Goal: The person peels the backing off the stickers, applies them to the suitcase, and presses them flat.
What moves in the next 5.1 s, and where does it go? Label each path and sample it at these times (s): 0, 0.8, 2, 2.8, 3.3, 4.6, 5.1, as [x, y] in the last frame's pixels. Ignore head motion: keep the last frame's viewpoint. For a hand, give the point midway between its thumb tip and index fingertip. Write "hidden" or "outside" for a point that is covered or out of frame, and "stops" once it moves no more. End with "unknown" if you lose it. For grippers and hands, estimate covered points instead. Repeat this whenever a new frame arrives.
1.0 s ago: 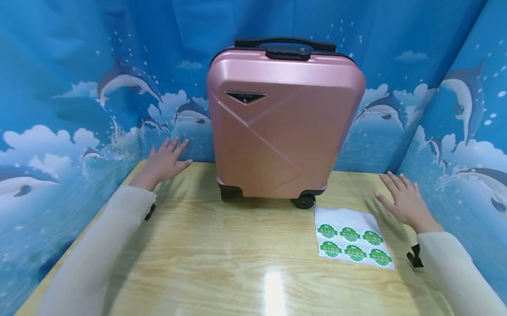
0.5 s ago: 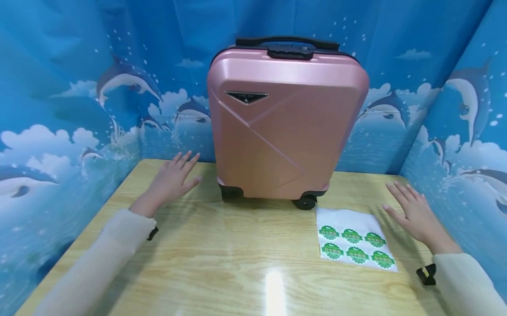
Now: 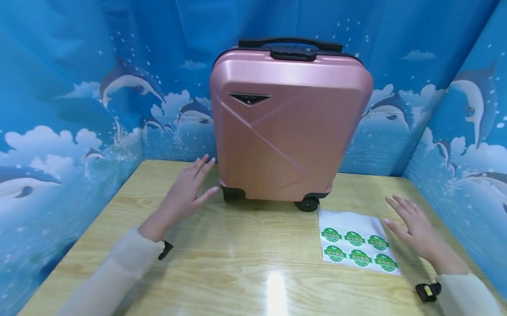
white sticker sheet: [357, 241] [357, 241] [357, 241] [356, 242] [348, 243] [295, 245] [279, 244]
round green sticker: [331, 235] [331, 235] [331, 235] [331, 235] [322, 238] [271, 240] [256, 240]
left hand: [216, 174] [279, 204] [338, 231] [333, 236] [322, 241] [266, 243] [250, 241]
right hand: [387, 209] [378, 223] [381, 236] [376, 239] [368, 242] [313, 245] [297, 243]

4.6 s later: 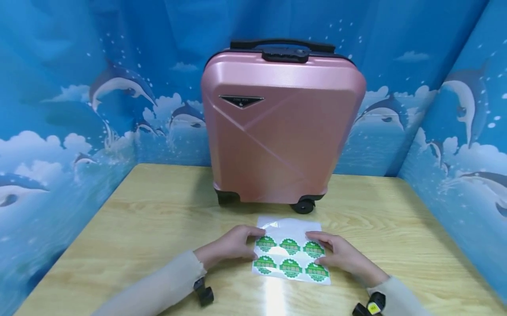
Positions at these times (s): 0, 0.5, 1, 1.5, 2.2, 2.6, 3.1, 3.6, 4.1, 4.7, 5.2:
white sticker sheet: [291, 248] [275, 247] [266, 246] stops
round green sticker: [266, 243] [251, 243] [242, 243] stops
left hand: [261, 246] [245, 245] [237, 244] [237, 242] [231, 233] [232, 232] [232, 231] [232, 227] [233, 229] [235, 229] [239, 230]
right hand: [308, 247] [293, 246] [284, 245] [284, 245] [276, 243] [255, 243] [246, 243] stops

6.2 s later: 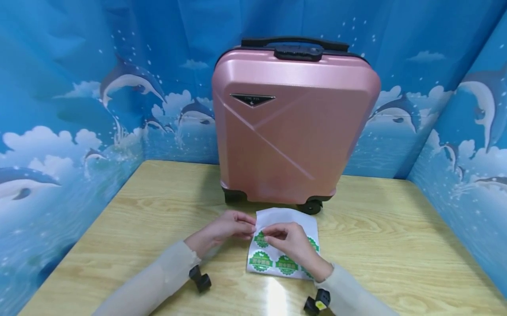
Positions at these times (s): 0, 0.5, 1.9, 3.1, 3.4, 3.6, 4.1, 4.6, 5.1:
left hand: [255, 228] [257, 229] [262, 235] [264, 238] [264, 237] [263, 237] [258, 233] stops
right hand: [262, 237] [261, 240] [264, 241] [266, 244] [266, 244] [266, 244] [271, 243] [274, 241] [274, 238]

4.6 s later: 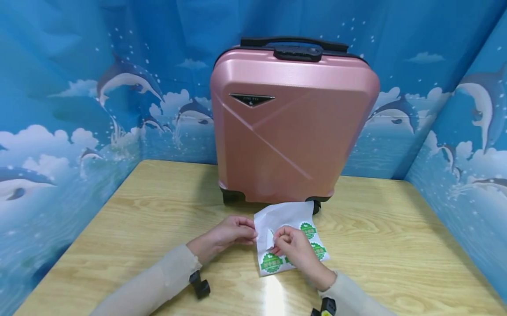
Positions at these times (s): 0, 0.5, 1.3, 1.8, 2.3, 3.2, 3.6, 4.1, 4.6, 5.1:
white sticker sheet: [289, 238] [289, 239] [283, 241] [282, 241] [278, 242] stops
round green sticker: [270, 240] [271, 241] [272, 240] [274, 239] [273, 238] [275, 238] [276, 236] [277, 234] [278, 231] [277, 229]
left hand: [257, 234] [257, 234] [253, 231] [250, 229] [245, 228] [241, 224] [242, 223] [250, 220] [262, 222] [270, 224]
right hand: [273, 241] [272, 239] [276, 241] [279, 240] [281, 238] [283, 237] [285, 235] [286, 233] [288, 231] [285, 228]

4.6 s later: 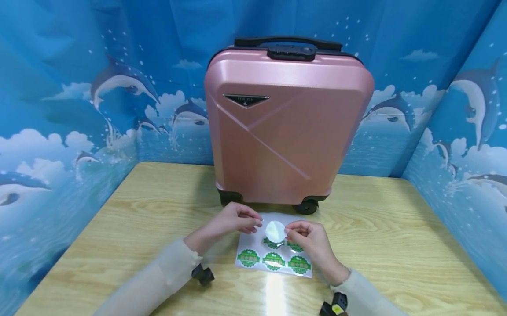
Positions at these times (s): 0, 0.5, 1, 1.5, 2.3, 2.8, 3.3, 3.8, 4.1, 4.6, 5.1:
round green sticker: [276, 231] [274, 229] [274, 228] [274, 227] [272, 228] [272, 230] [270, 229] [270, 223] [269, 220] [273, 213] [273, 202]
left hand: [259, 222] [267, 224] [271, 224] [271, 224] [271, 224] [269, 225] [262, 223] [263, 216] [262, 214] [264, 208] [262, 201]
right hand: [285, 231] [283, 228] [282, 226] [277, 227] [273, 229] [271, 231] [283, 229] [282, 224] [282, 223] [284, 217] [283, 205]

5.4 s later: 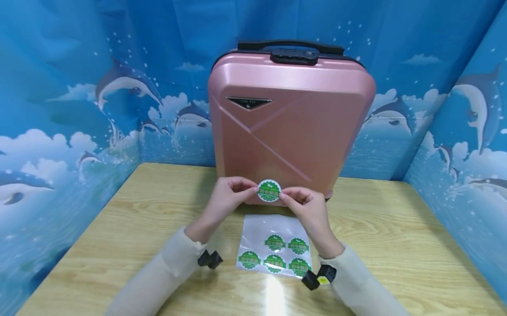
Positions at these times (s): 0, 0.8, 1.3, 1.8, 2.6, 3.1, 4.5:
round green sticker: [269, 190] [257, 166] [255, 155] [250, 146] [251, 140] [248, 138] [248, 137]
left hand: [258, 189] [246, 165] [243, 154] [238, 144] [238, 137] stops
right hand: [280, 194] [269, 167] [267, 156] [262, 147] [262, 141] [261, 140] [259, 138]

